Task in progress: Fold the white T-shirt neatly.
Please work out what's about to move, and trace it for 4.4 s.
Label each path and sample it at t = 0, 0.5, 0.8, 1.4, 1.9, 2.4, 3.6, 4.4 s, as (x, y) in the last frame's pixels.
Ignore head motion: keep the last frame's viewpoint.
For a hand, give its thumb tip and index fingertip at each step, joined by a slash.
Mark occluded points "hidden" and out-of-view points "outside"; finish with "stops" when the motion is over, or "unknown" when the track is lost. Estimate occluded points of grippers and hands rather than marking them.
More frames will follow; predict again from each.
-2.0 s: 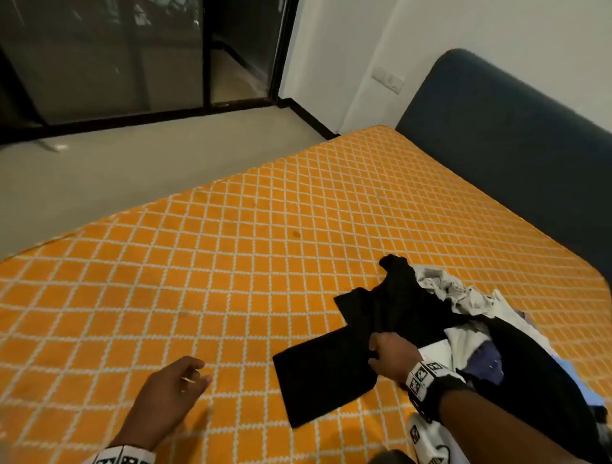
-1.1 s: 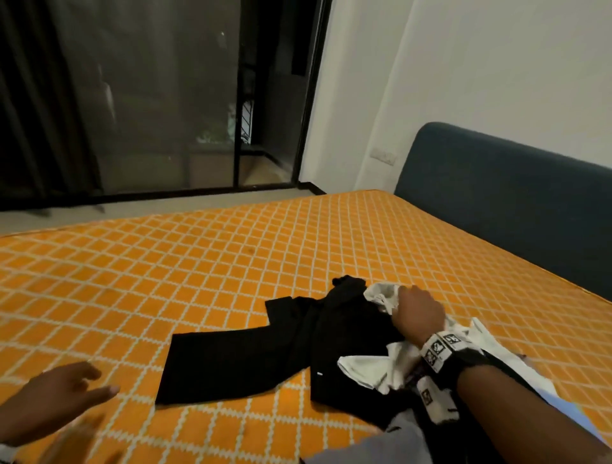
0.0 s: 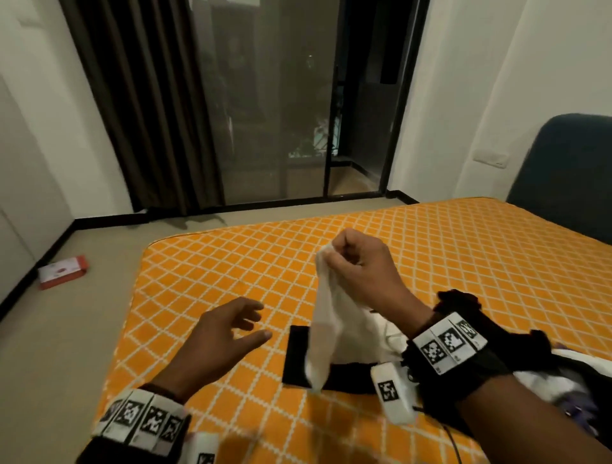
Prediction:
white T-shirt: (344, 325) (261, 361) (272, 361) (292, 345) (267, 363) (248, 340) (229, 286) (246, 332)
black trousers: (488, 340) (488, 340) (488, 340) (420, 345) (449, 350) stops
left hand: (271, 335)/(266, 307) (201, 339)/(200, 347) (185, 340)/(191, 342) (171, 328)/(182, 326) (187, 326)/(192, 327) (207, 312)/(191, 312) outside (226, 229)/(200, 261)
right hand: (327, 250)/(339, 262) (254, 324)/(252, 325) (340, 339)/(335, 333) (416, 323)/(427, 328) (305, 338)/(306, 317) (233, 283)/(228, 283) (363, 161)/(374, 182) (290, 171)/(297, 189)

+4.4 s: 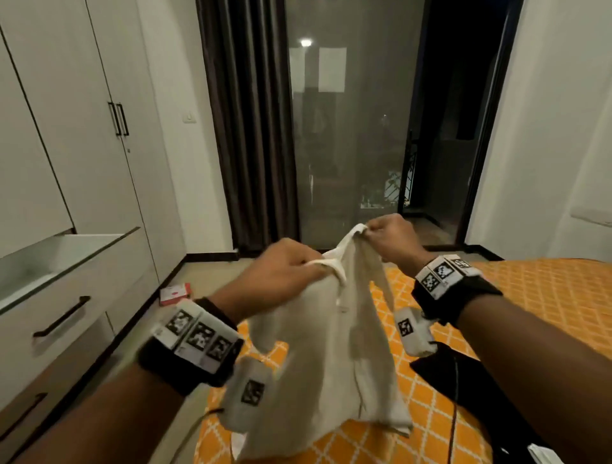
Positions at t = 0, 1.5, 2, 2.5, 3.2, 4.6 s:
white T-shirt: (325, 344) (320, 312) (342, 327) (340, 298) (325, 340) (335, 375)
left hand: (327, 267)/(310, 285) (307, 188)/(301, 194) (227, 238)/(246, 239) (196, 218)/(195, 213) (288, 313)/(267, 290) (244, 450)/(239, 430)
right hand: (363, 232)/(367, 244) (369, 276)/(368, 288) (407, 256)/(413, 231) (472, 214)/(459, 206) (365, 291)/(368, 289) (433, 423)/(443, 407)

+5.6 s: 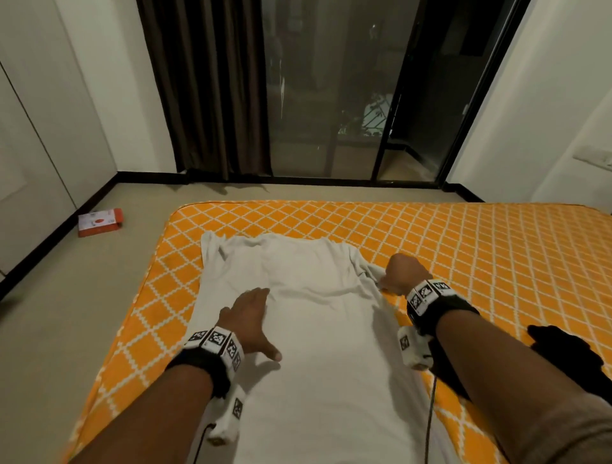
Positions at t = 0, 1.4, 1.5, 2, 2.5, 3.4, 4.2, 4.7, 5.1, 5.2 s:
white T-shirt: (311, 349) (309, 327) (307, 327) (310, 331) (285, 320) (281, 322) (306, 341) (306, 341) (309, 357) (308, 362)
black trousers: (564, 356) (564, 356) (564, 356) (564, 356) (564, 356) (564, 356) (564, 356) (582, 402) (573, 409) (573, 409)
left hand: (280, 358)/(263, 286) (298, 373)/(269, 299) (296, 373)/(269, 298) (277, 351)/(262, 294) (213, 255)/(202, 263) (156, 265)/(143, 261) (283, 340)/(270, 278) outside/(340, 376) (243, 445)/(253, 417) (234, 454)/(235, 450)
right hand: (381, 281)/(396, 282) (397, 248)/(399, 252) (396, 247)/(398, 252) (347, 276)/(381, 267) (314, 321)/(345, 291) (313, 321)/(344, 292) (341, 322)/(358, 290) (413, 362)/(433, 350) outside outside

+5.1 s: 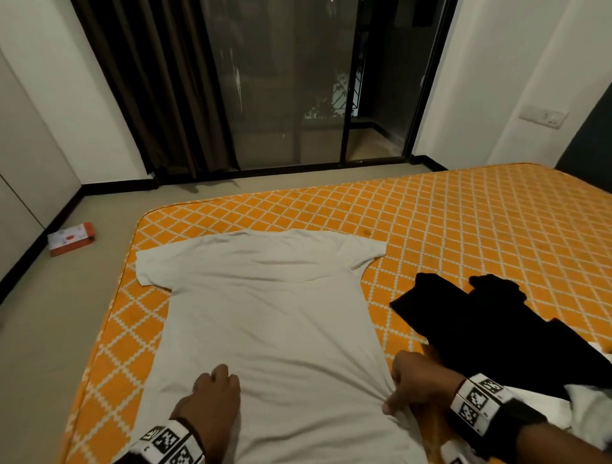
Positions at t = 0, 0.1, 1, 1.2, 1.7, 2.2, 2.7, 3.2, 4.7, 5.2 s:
white T-shirt: (273, 330) (273, 334) (270, 333) (270, 333) (270, 333) (256, 312) (270, 321) (256, 331) (247, 341) (247, 341)
left hand: (220, 409)/(229, 386) (213, 417)/(216, 415) (214, 426)/(226, 371) (190, 423)/(194, 399) (343, 285)/(331, 266) (362, 265)/(360, 262) (299, 243)/(299, 248) (273, 244)/(264, 250) (260, 284)/(250, 263) (285, 411)/(268, 379)
right hand: (386, 416)/(411, 394) (391, 423)/(422, 400) (365, 455)/(342, 349) (345, 432)/(347, 338) (368, 400)/(410, 385) (380, 405)/(405, 396) (360, 370)/(371, 360) outside/(292, 436) (313, 401)/(304, 306) (288, 432)/(295, 400)

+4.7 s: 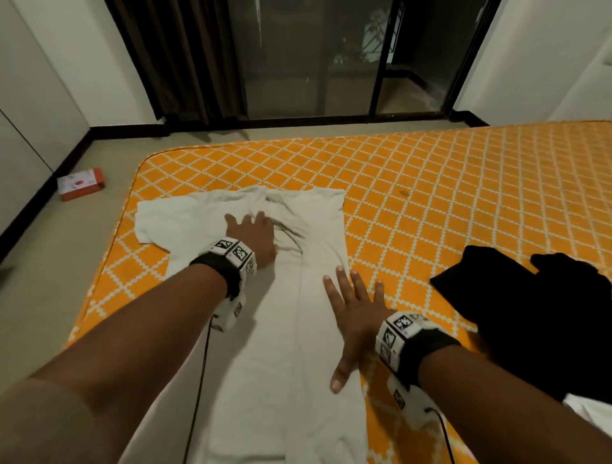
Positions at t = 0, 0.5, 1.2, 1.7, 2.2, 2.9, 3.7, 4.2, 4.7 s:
white T-shirt: (268, 311) (268, 311) (268, 311) (268, 311) (268, 311) (254, 295) hidden hidden hidden
left hand: (276, 245)/(265, 219) (302, 400)/(283, 358) outside/(273, 399) outside/(271, 386) (213, 411)/(171, 331) (143, 416)/(143, 390) unknown
right hand: (335, 389)/(328, 275) (306, 429)/(316, 391) outside/(352, 437) outside/(370, 428) outside/(349, 420) (130, 242)/(146, 233) unknown

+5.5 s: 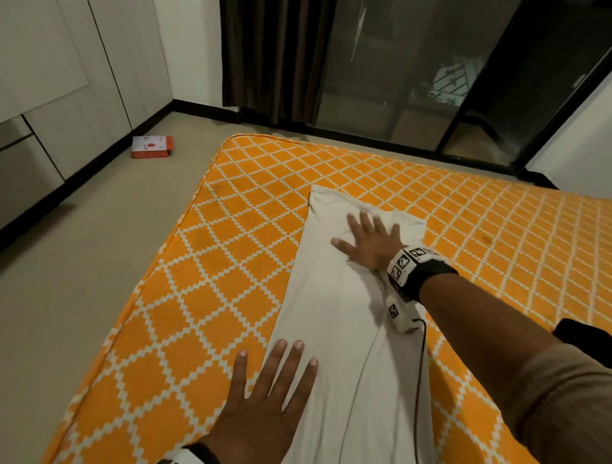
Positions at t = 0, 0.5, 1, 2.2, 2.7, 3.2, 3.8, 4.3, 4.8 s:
white T-shirt: (349, 316) (349, 316) (349, 316) (349, 316) (349, 316) (344, 338) (353, 343) (351, 312) (347, 343)
left hand: (276, 400)/(296, 371) outside/(292, 319) outside/(287, 356) outside/(303, 362) (249, 425)/(267, 404) (279, 398)/(280, 404) (314, 394)/(325, 426) (308, 376)/(305, 359) (273, 400)/(275, 332)
right hand: (334, 240)/(354, 212) (348, 360)/(358, 321) outside/(352, 460) outside/(361, 447) (431, 436)/(420, 420) (410, 442)/(394, 424) (433, 441)/(414, 446) (415, 397)/(423, 414) outside/(463, 413)

